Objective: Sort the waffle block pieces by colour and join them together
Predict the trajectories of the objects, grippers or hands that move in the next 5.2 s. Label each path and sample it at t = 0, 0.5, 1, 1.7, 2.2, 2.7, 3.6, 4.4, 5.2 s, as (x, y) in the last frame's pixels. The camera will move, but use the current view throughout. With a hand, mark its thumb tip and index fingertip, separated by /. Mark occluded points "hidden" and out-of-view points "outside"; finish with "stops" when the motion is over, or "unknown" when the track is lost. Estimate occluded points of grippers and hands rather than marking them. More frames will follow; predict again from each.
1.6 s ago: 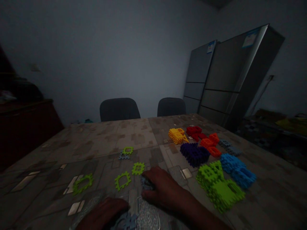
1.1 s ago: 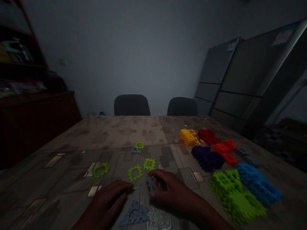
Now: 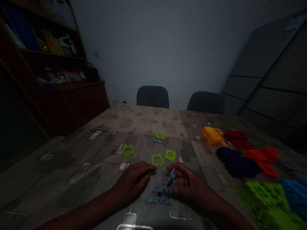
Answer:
grey triangular waffle piece: (158, 196) (158, 196) (158, 196) (158, 196) (164, 193) (167, 192) (172, 189) (174, 190) (181, 193)
grey triangular waffle piece: (168, 184) (172, 187) (159, 193) (157, 193) (167, 190) (170, 188) (174, 187) (177, 188) (181, 190)
grey triangular waffle piece: (158, 140) (158, 140) (158, 140) (158, 140) (158, 140) (158, 140) (158, 140) (156, 135) (169, 171)
left hand: (148, 175)/(156, 172) (147, 170)/(154, 167) (146, 169)/(153, 165) (147, 169)/(154, 168) (147, 168)/(153, 168) (147, 168)/(153, 169) (154, 147)/(157, 144) (154, 139)/(156, 134) (163, 173)/(166, 159)
right hand: (171, 190)/(168, 172) (171, 180)/(165, 179) (162, 208)/(155, 185) (163, 207)/(150, 183) (170, 204)/(164, 192) (173, 206)/(165, 182) (178, 199)/(171, 186) (173, 199)/(171, 184) (187, 200)/(182, 181)

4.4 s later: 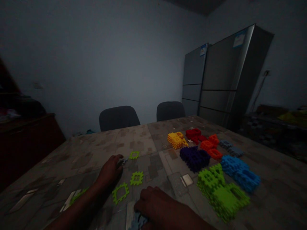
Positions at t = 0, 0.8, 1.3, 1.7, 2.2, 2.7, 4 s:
grey triangular waffle piece: (122, 162) (130, 202) (141, 217) (142, 217) (140, 216) stops
left hand: (119, 166)/(123, 159) (124, 208)/(127, 188) outside/(142, 203) outside/(139, 203) outside/(138, 205) outside/(137, 206) (120, 210)/(126, 195)
right hand: outside/(139, 216) (156, 225)/(151, 205) (162, 218)/(153, 203) outside/(151, 210) (153, 225)/(151, 216) (152, 228)/(142, 211) outside/(140, 219)

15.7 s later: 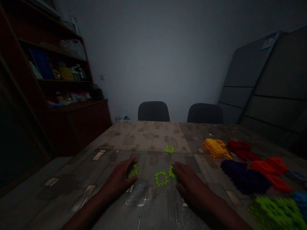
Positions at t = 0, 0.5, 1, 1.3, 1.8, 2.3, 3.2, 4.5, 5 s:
green waffle frame with round hole: (133, 171) (141, 175) (142, 178) (143, 175) (147, 179) (145, 179) (144, 182) (147, 179) (147, 181)
green lattice waffle square: (173, 172) (179, 186) (183, 189) stops
green waffle frame with arched hole: (170, 149) (170, 149) (168, 151) (178, 164) (179, 166) (191, 171) (191, 179) (182, 185) (180, 186)
left hand: (134, 175)/(135, 159) (144, 178)/(145, 163) (146, 181)/(148, 171) (146, 179)/(149, 170) (150, 183)/(151, 175) (144, 174)/(149, 170) (142, 188)/(146, 170) (146, 184)/(148, 166) (145, 185)/(148, 169)
right hand: (182, 188)/(174, 168) (180, 176)/(179, 174) (165, 159)/(166, 153) (181, 171)/(178, 162) (182, 174)/(181, 166) (195, 173)/(190, 164) (196, 192)/(190, 169) (192, 198)/(181, 167) (180, 195)/(177, 172)

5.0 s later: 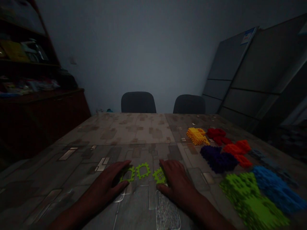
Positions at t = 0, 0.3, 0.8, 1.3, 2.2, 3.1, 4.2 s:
green waffle frame with round hole: (127, 175) (129, 175) (129, 179) (128, 174) (132, 174) (128, 176) (144, 201)
green lattice waffle square: (160, 176) (160, 176) (160, 176) (160, 176) (160, 176) (169, 188) (141, 205)
green waffle frame with arched hole: (162, 176) (164, 178) (174, 179) (175, 175) (176, 178) (174, 183) hidden
left hand: (125, 179)/(129, 163) (124, 178)/(128, 165) (125, 186)/(131, 172) unknown
right hand: (161, 185)/(160, 162) (172, 191)/(157, 171) (184, 185)/(172, 174) (184, 185)/(175, 172) (183, 189)/(172, 160) (182, 194)/(169, 164) (155, 217)/(141, 179)

